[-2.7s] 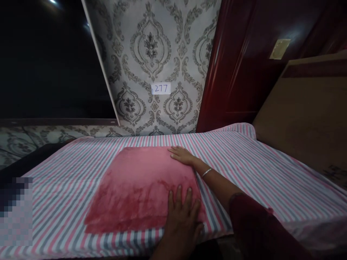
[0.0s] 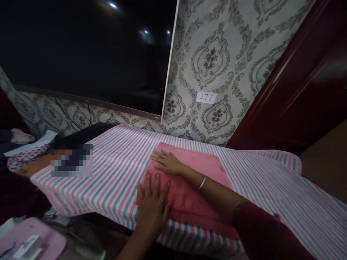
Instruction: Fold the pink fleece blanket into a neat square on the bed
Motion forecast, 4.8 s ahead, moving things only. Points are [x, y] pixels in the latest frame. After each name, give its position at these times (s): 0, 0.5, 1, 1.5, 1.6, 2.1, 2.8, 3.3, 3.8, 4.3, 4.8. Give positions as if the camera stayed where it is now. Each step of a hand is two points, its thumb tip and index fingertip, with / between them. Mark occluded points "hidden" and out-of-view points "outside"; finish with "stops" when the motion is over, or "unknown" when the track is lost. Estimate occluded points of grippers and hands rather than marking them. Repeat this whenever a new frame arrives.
left hand: [167, 199]/[170, 184] [164, 199]/[167, 186] [166, 197]/[168, 184] [175, 204]/[176, 187] [179, 200]/[181, 185] [222, 185]/[225, 175] [218, 164]/[217, 158] [221, 168]/[221, 168] [198, 162]/[200, 156] [197, 159]/[198, 153] [184, 166]/[187, 159]
right hand: [155, 165]/[151, 156] [156, 148]/[156, 146] [199, 178]/[196, 164] [213, 210]/[211, 192] [213, 209]/[211, 191] [206, 215]/[204, 192] [208, 215]/[206, 193] [208, 208]/[202, 189] [192, 215]/[184, 194] [192, 214]/[185, 193] [172, 211]/[164, 191]

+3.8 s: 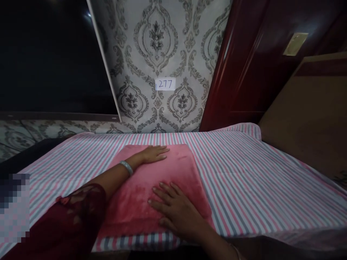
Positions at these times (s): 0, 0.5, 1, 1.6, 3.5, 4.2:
pink fleece blanket: [156, 182] [156, 182] [156, 182] [156, 182] [153, 181] [172, 187]
left hand: [167, 158]/[170, 151] [166, 156]/[168, 148] [149, 169]/[155, 159] [142, 154]/[142, 147] [114, 176]/[115, 166] [142, 210]/[134, 183]
right hand: [158, 225]/[148, 203] [158, 223]/[149, 202] [130, 232]/[122, 209] [131, 229]/[124, 207] [194, 180]/[191, 166] [220, 169]/[218, 162]

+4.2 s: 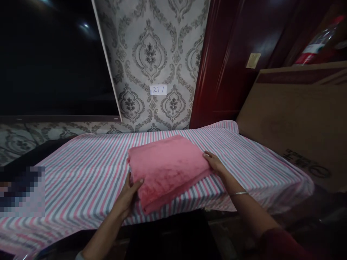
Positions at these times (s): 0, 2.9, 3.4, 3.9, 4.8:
pink fleece blanket: [167, 168] [166, 167] [172, 168] [172, 165] [161, 164]
left hand: [146, 179]/[138, 167] [141, 152]/[143, 153] [141, 161]/[139, 151] [141, 161]/[138, 151] [139, 151]/[138, 148]
right hand: [203, 154]/[203, 150] [190, 156]/[193, 152] [189, 162]/[194, 151] [192, 164]/[194, 154] [188, 158]/[189, 149]

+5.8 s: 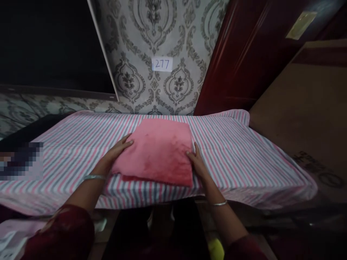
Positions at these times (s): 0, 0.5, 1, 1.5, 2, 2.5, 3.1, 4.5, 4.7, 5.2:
pink fleece blanket: [159, 149] [158, 149] [158, 152] [156, 153] [156, 152] [155, 153] [155, 151] [154, 157] stops
left hand: [134, 140]/[132, 134] [131, 150]/[129, 141] [121, 176]/[118, 157] [117, 174]/[120, 161] [113, 173]/[121, 166] [115, 177]/[118, 177] [116, 174]/[118, 169] [114, 177]/[115, 173] [114, 179]/[116, 174] [116, 183]/[118, 177]
right hand: [186, 151]/[194, 142] [184, 156]/[190, 143] [184, 182]/[191, 161] [181, 181]/[184, 166] [181, 182]/[176, 174] [181, 178]/[178, 174] [180, 181]/[177, 177] [155, 130]/[151, 130] [144, 123]/[143, 121] [143, 122]/[143, 123]

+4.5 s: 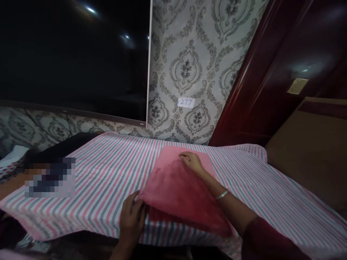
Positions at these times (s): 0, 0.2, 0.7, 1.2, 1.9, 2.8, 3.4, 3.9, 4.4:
pink fleece blanket: [183, 186] [180, 184] [180, 186] [178, 186] [180, 186] [183, 181] [182, 178] [180, 179] [179, 178]
left hand: [143, 204]/[145, 199] [141, 207]/[145, 201] [140, 212]/[144, 205] [137, 211]/[142, 205] [144, 204]/[149, 203] [179, 215]/[185, 215] [209, 216]/[209, 220] [225, 229]/[226, 228] [226, 231]/[227, 229]
right hand: [182, 157]/[178, 156] [169, 148]/[167, 146] [165, 147]/[165, 148] [166, 146]/[167, 147] [176, 148]/[176, 150] [197, 149]/[196, 150] [205, 154]/[203, 153] [204, 152]/[202, 152] [205, 151]/[205, 149]

